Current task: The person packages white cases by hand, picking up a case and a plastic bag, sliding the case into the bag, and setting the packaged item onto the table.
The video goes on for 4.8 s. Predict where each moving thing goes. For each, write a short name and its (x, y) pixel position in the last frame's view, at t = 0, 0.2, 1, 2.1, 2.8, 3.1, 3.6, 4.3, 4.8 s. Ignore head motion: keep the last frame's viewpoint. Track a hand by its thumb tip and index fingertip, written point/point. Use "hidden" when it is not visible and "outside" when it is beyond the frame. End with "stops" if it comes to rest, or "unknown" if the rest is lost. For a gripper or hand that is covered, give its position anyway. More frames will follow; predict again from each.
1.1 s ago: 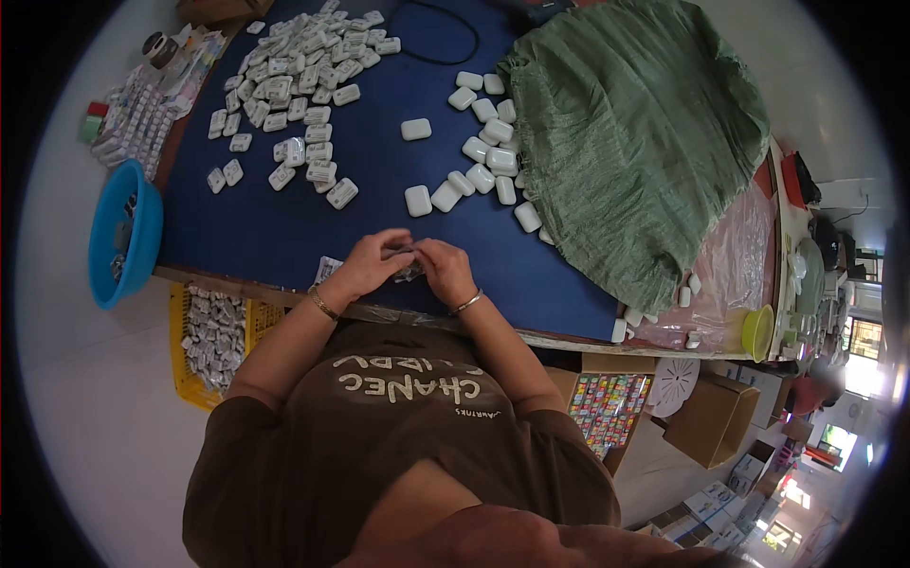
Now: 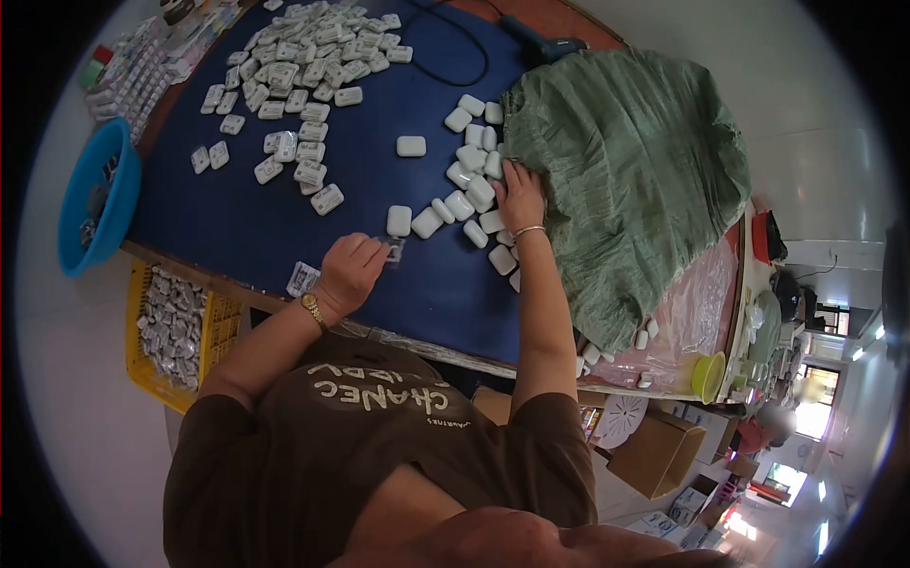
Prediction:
clear printed plastic bag: (392, 251) (393, 282) (387, 283) (394, 299) (386, 285) (384, 287) (385, 278) (385, 287) (386, 286)
white rounded case: (475, 233) (475, 233) (475, 233) (475, 233) (431, 274) (416, 287) (398, 298) (424, 289) (414, 286)
white rounded case: (398, 220) (377, 223) stops
white rounded case: (427, 222) (400, 239) stops
white rounded case: (442, 210) (415, 220) stops
white rounded case: (459, 206) (437, 218) stops
white rounded case: (481, 190) (462, 211) stops
white rounded case: (492, 222) (480, 245) (484, 252) stops
left hand: (381, 261)/(389, 249) (379, 295)/(388, 284) (381, 294)/(380, 285) (398, 292)/(397, 292) (384, 273)/(386, 274) (385, 269)/(390, 272) (376, 265)/(385, 269) (383, 278)/(386, 276) (386, 285)/(389, 283)
right hand: (493, 185)/(505, 160) (485, 206)/(491, 183) (400, 304)/(410, 278) (406, 305)/(407, 298) (436, 281)/(442, 261) (423, 294)/(419, 283) (406, 304)/(406, 284) (427, 297)/(429, 276) (421, 290)/(426, 267)

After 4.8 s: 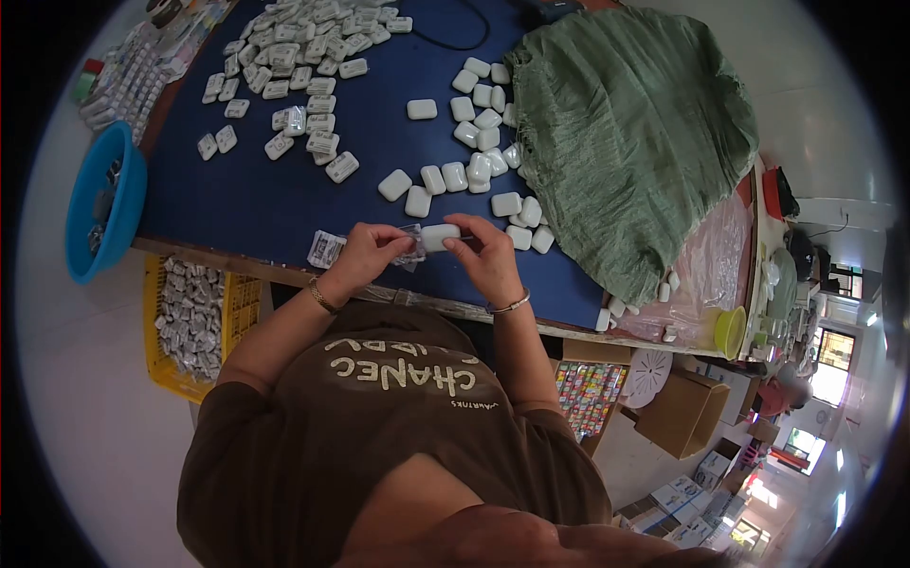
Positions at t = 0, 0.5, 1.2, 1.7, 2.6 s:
white rounded case: (441, 237) (457, 232) (435, 248) (427, 240) (412, 248)
right hand: (446, 244)/(450, 220) (459, 240)/(463, 216) (444, 246)/(446, 240) (436, 245)/(439, 226) (420, 255)/(416, 228)

